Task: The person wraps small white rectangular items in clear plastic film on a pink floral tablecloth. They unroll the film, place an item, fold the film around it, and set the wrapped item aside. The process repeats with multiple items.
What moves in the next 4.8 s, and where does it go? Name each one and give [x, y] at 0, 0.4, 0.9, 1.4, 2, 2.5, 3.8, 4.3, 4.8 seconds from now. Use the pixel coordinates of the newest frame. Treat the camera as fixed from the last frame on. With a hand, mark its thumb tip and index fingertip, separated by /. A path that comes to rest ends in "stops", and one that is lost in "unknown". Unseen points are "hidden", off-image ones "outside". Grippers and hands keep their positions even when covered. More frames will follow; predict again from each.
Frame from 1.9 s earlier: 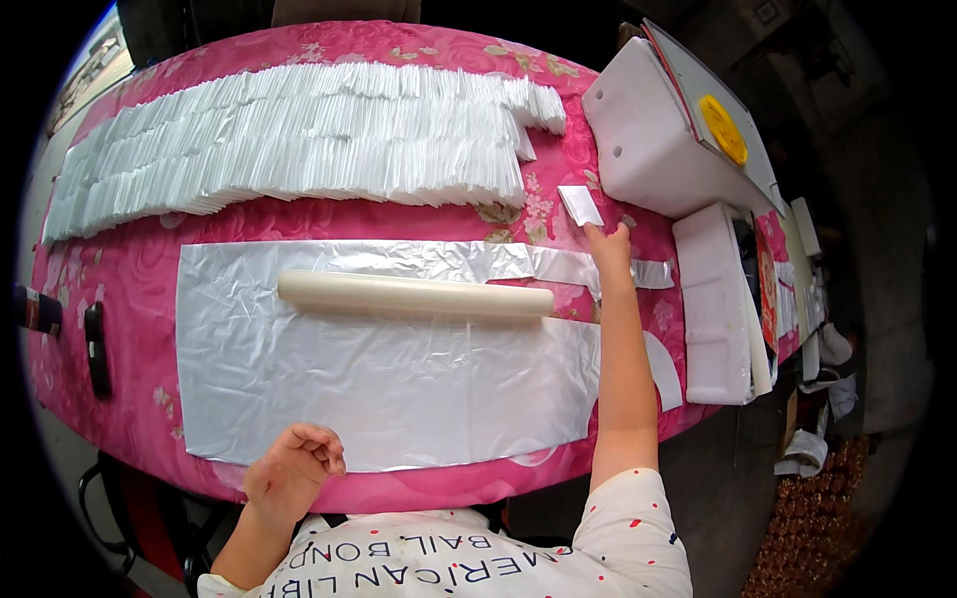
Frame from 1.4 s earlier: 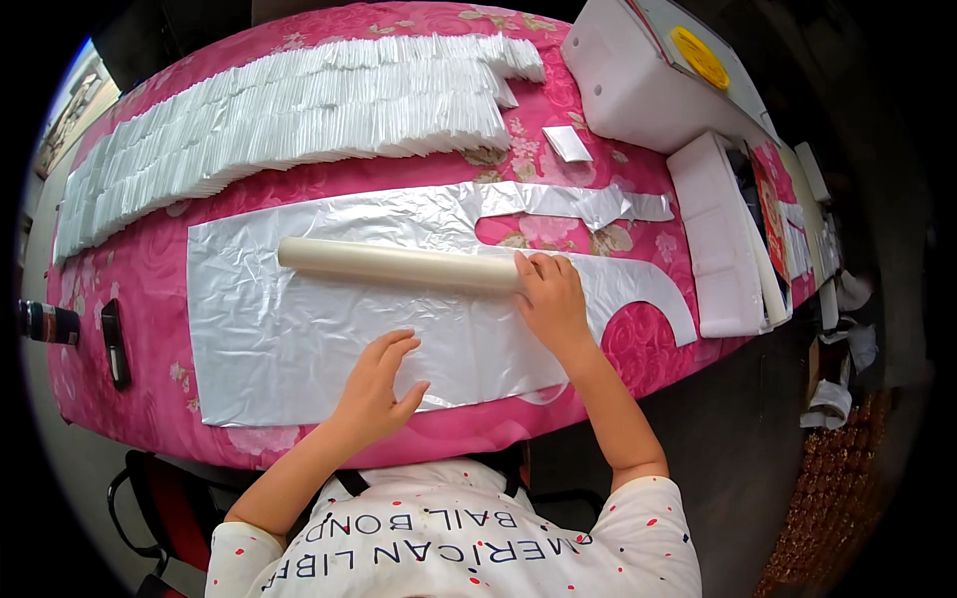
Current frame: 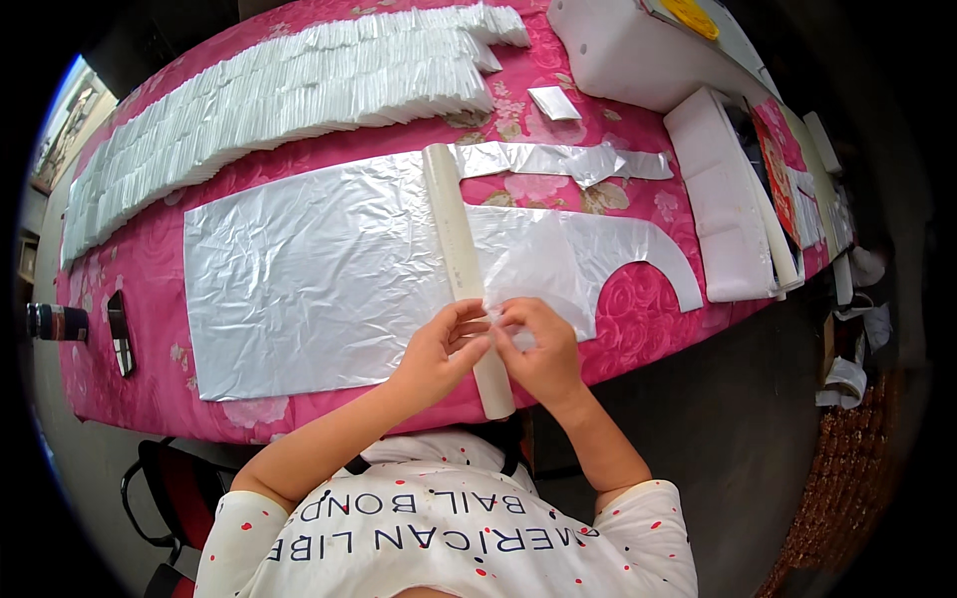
thin white plastic apron: [449, 277] [407, 290] [420, 286] [394, 299] [387, 309] [392, 298] [378, 294] [358, 284] [365, 269]
left hand: [484, 342]/[486, 317] [445, 323]/[458, 328] [453, 335]/[465, 337] [450, 349]/[462, 346] [443, 356]/[455, 349] [424, 360]/[435, 365] [340, 329]/[337, 336] [339, 305]/[342, 281] [448, 315]/[437, 261]
right hand: [501, 331]/[509, 318] [460, 335]/[471, 290] [489, 331]/[492, 308] [585, 549]/[561, 560] [597, 542]/[552, 546] [501, 327]/[489, 260] [482, 408]/[511, 389] [478, 415]/[507, 402] [470, 346]/[492, 342]

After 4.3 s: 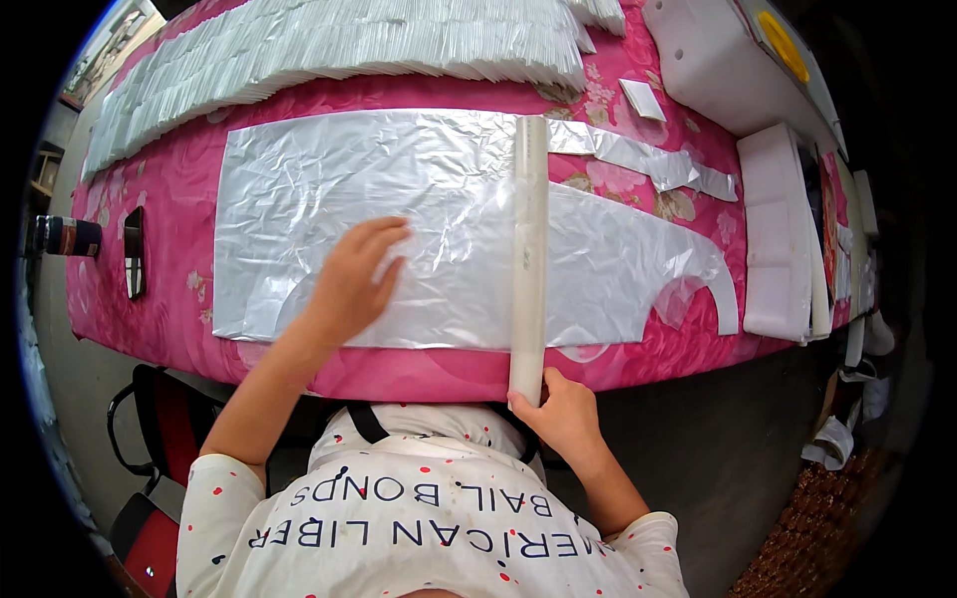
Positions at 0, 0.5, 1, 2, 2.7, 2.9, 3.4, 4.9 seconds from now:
cream plastic tube: [529, 257] [527, 257] [530, 245] [530, 245] [529, 253] [525, 251] [333, 236] [313, 221]
thin white plastic apron: [426, 239] [430, 230] [436, 218] [412, 203] [399, 220] [399, 220] [353, 223] [340, 184]
left hand: [392, 257]/[402, 232] [501, 288]/[500, 230] [499, 289]/[498, 232] [510, 288]/[513, 234] [482, 119]/[507, 138] [484, 116]/[505, 138] [250, 248]/[277, 233] [294, 338]/[346, 310]
right hand: [512, 397]/[540, 388] [521, 325]/[540, 324] [581, 123]/[566, 118] [263, 229]/[260, 206] [559, 286]/[559, 248] [540, 299]/[538, 251] [302, 389]/[280, 349] [297, 199]/[326, 164]

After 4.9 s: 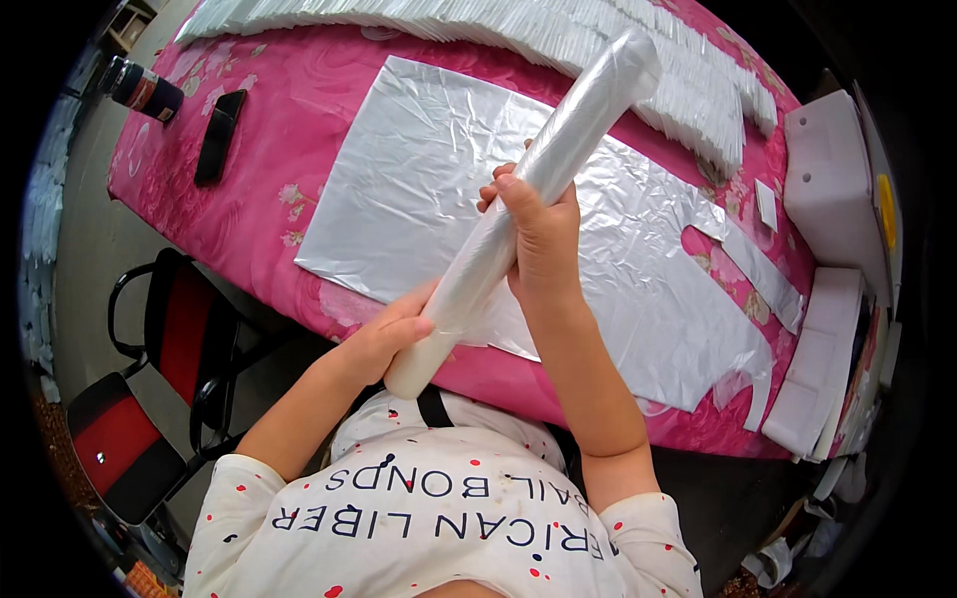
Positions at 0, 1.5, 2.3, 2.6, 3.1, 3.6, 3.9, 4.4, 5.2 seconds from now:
cream plastic tube: [516, 209] [497, 309] [483, 316] [461, 353] [563, 340] [574, 289] [574, 289] [701, 292] [606, 192]
thin white plastic apron: [538, 179] [518, 287] [510, 293] [626, 264] [587, 254] [593, 243] [577, 241] [566, 265] [552, 276]
left hand: [428, 315]/[471, 297] [422, 406]/[442, 366] [391, 396]/[433, 391] [361, 422]/[389, 410] [459, 336]/[488, 304] [489, 379]/[532, 325] [503, 407]/[535, 349] [503, 407]/[543, 349] [490, 408]/[532, 382]
right hand: [501, 176]/[520, 149] [598, 223]/[594, 221] [601, 225]/[598, 232] [711, 226]/[706, 229] [682, 207]/[675, 206] [663, 193]/[659, 193] [599, 273]/[611, 242] [692, 309]/[712, 286] [605, 205]/[609, 172]

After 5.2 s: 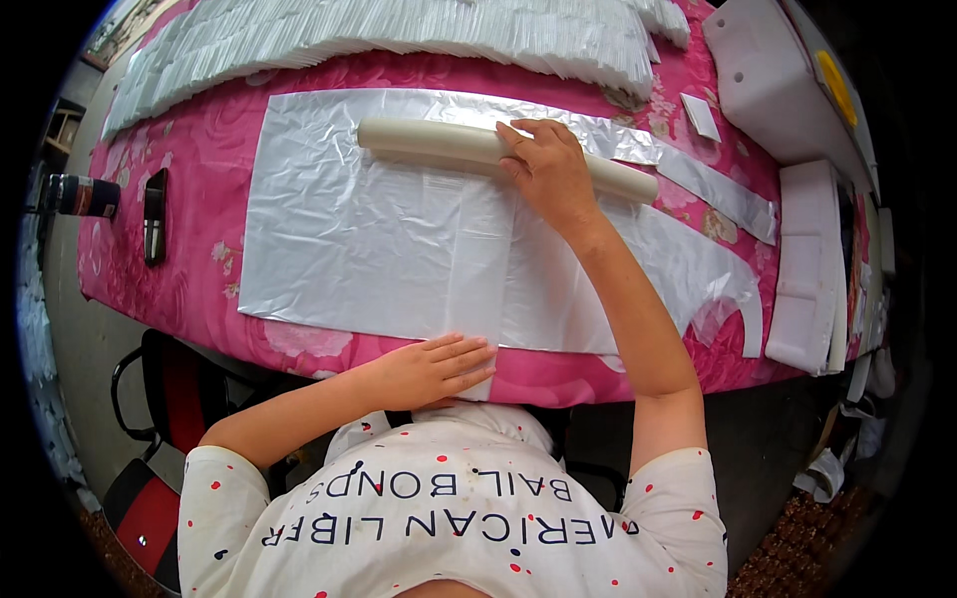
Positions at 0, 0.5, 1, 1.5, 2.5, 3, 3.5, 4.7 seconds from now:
thin white plastic apron: [481, 254] [476, 313] [491, 268] [493, 238] [482, 281] [481, 249] [491, 249] [707, 114]
left hand: [456, 402]/[489, 367] [447, 383]/[477, 363] [458, 303]/[459, 254] [489, 318]/[485, 254] [454, 314]/[467, 279] [461, 262]/[434, 206] [511, 298]/[493, 219] [356, 391]/[362, 394]
right hand: [511, 167]/[502, 133] [503, 332]/[477, 306] [498, 286]/[498, 284] [500, 269]/[510, 255] [504, 300]/[498, 289] [499, 250]/[506, 273] [499, 250]/[507, 272] [337, 404]/[319, 353]

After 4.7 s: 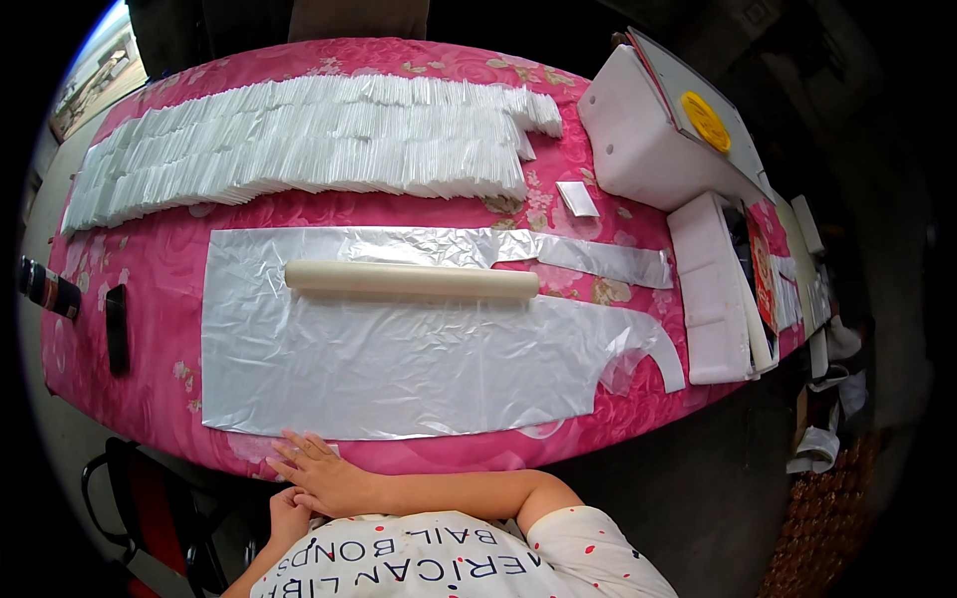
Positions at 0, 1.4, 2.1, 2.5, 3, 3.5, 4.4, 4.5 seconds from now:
folded white plastic packet: [577, 200] [573, 193] [570, 193] [540, 237] [405, 418] [401, 429] [399, 418] [403, 413]
thin white plastic apron: [577, 197] [572, 187] [569, 188] [534, 228] [403, 414] [398, 426] [398, 417] [402, 413]
left hand: [315, 492]/[321, 494] [341, 449]/[344, 434] [343, 451]/[347, 435] [357, 434]/[357, 402] [393, 412]/[392, 388] [390, 420]/[393, 405] [381, 410]/[390, 404] [384, 410]/[390, 398]
right hand: [300, 502]/[277, 459] [563, 208]/[573, 201] [572, 214]/[574, 199] [557, 240]/[549, 234] [417, 430]/[413, 394] [426, 402]/[419, 392] [424, 420]/[415, 415] [432, 410]/[424, 405]

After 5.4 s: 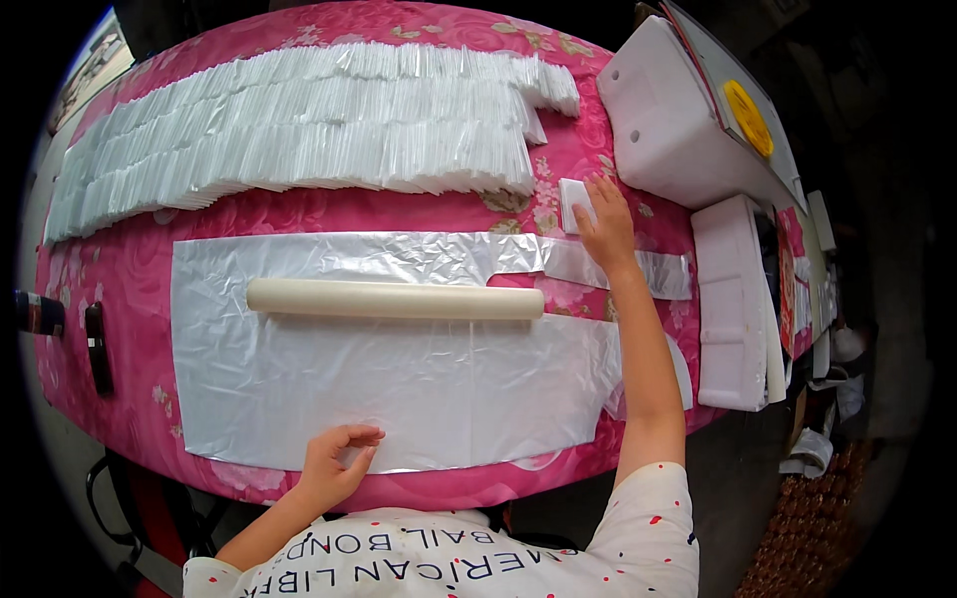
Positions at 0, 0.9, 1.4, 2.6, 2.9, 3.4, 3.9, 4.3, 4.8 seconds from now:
cream plastic tube: [395, 300] [395, 300] [366, 388] [463, 399] stops
thin white plastic apron: [401, 356] [401, 356] [401, 356] [441, 391] [370, 360] [353, 367] [363, 354] [361, 336] [368, 345]
left hand: [370, 450]/[377, 433] [348, 475]/[351, 459] [392, 439]/[377, 392] [447, 436]/[454, 417] [276, 386]/[279, 381] [374, 399]/[386, 370] [442, 407]/[441, 359] unknown
right hand: [576, 208]/[588, 182] [506, 263]/[516, 224] [431, 457]/[430, 414] [444, 486]/[446, 461] [449, 503]/[470, 482] [451, 507]/[473, 496] [468, 440]/[477, 434] [509, 231]/[491, 228] [709, 215]/[687, 183]

